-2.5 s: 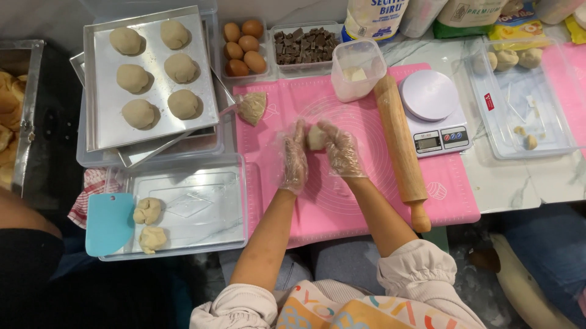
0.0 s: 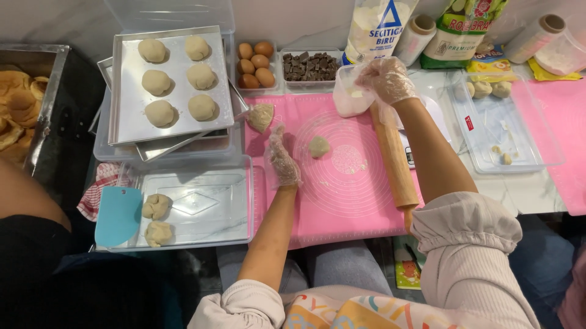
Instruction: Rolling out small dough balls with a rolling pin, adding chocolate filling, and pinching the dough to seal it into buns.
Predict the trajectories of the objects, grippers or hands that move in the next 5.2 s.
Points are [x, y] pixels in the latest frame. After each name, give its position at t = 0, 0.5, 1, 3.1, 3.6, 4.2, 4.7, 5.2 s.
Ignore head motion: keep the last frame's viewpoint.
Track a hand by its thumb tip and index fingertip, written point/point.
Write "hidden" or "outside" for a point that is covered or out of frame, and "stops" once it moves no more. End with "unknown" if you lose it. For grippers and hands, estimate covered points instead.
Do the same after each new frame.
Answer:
left hand: [282, 145]/[273, 130] [282, 142]/[285, 129] [278, 145]/[278, 132] [271, 149]/[280, 131] [299, 145]/[306, 128] [284, 144]/[287, 128] [282, 136]/[293, 127] [273, 136]/[289, 128]
right hand: [357, 82]/[361, 83] [325, 122]/[325, 116] [320, 146]/[327, 136] [298, 160]/[305, 150] [312, 157]/[311, 143] [307, 160]/[316, 149] [314, 160]/[315, 144] [314, 153]/[318, 142]

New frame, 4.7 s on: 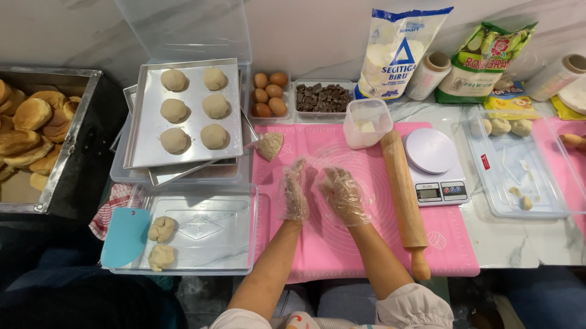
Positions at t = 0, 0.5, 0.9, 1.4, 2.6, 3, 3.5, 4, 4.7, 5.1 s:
left hand: [290, 166]/[302, 156] [283, 164]/[299, 156] [293, 166]/[312, 158] [302, 169]/[319, 164] [325, 182]/[321, 167] [309, 178]/[308, 164] [308, 176]/[301, 164] [308, 177]/[307, 163] [308, 177]/[310, 164] [314, 175]/[316, 161]
right hand: [322, 189]/[324, 173] [322, 182]/[328, 171] [323, 180]/[326, 172] [315, 190]/[320, 174] [317, 183]/[316, 176] [319, 181]/[321, 194] [315, 196]/[316, 190] [316, 190]/[319, 186] [321, 188]/[323, 183] [322, 183]/[324, 168]

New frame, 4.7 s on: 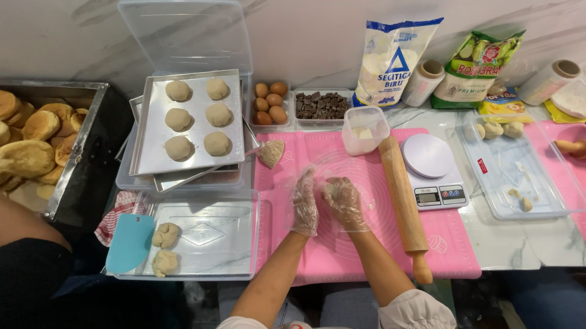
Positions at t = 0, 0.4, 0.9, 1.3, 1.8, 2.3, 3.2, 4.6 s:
left hand: [311, 181]/[313, 169] [316, 180]/[318, 166] [315, 180]/[316, 167] [315, 181]/[317, 168] [311, 181]/[317, 170] [319, 182]/[325, 173] [309, 182]/[313, 174] [316, 187]/[317, 171]
right hand: [324, 193]/[325, 188] [325, 188]/[326, 173] [319, 196]/[316, 183] [316, 201]/[314, 186] [316, 194]/[318, 183] [324, 193]/[325, 185] [320, 198]/[327, 185] [325, 187]/[325, 179]

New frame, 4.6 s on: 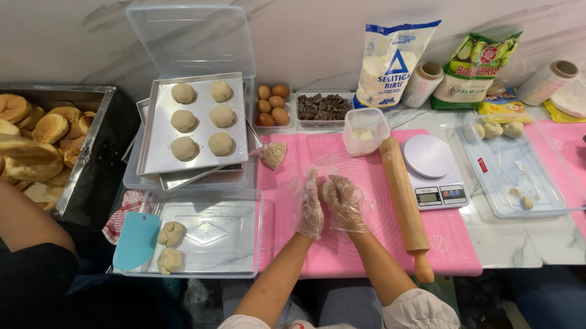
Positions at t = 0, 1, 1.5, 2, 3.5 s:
right hand: [326, 187]/[327, 179] [321, 188]/[343, 165] [324, 195]/[325, 183] [319, 204]/[326, 187] [321, 205]/[322, 186]

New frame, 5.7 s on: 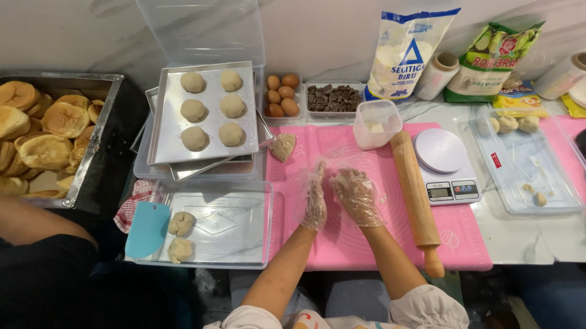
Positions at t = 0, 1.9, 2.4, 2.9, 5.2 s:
left hand: [315, 179]/[322, 160] [304, 186]/[301, 167] [299, 185]/[301, 166] [302, 187]/[302, 167] [311, 187]/[316, 168]
right hand: [331, 185]/[337, 175] [326, 194]/[328, 174] [325, 188]/[327, 170] [333, 183]/[327, 167] [347, 189]/[342, 174]

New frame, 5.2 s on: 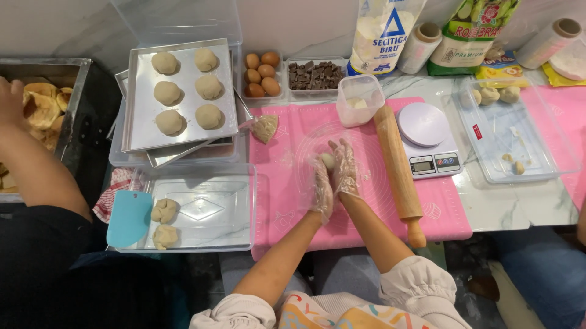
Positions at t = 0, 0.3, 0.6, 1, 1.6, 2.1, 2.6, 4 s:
small pale dough ball: [327, 162] [324, 162] [325, 162] [324, 161] [325, 162] [330, 171] [326, 177] [327, 163]
left hand: [294, 165]/[299, 145] [282, 164]/[288, 142] [278, 166]/[286, 145] [316, 175]/[311, 158] [282, 165]/[282, 144] [284, 170]/[276, 149] [276, 169]/[283, 146] [282, 167]/[284, 144]
right hand: [331, 165]/[326, 150] [341, 156]/[336, 139] [320, 174]/[316, 156] [335, 141]/[326, 133] [330, 154]/[332, 143] [321, 176]/[323, 156] [317, 176]/[319, 165] [321, 172]/[319, 152]

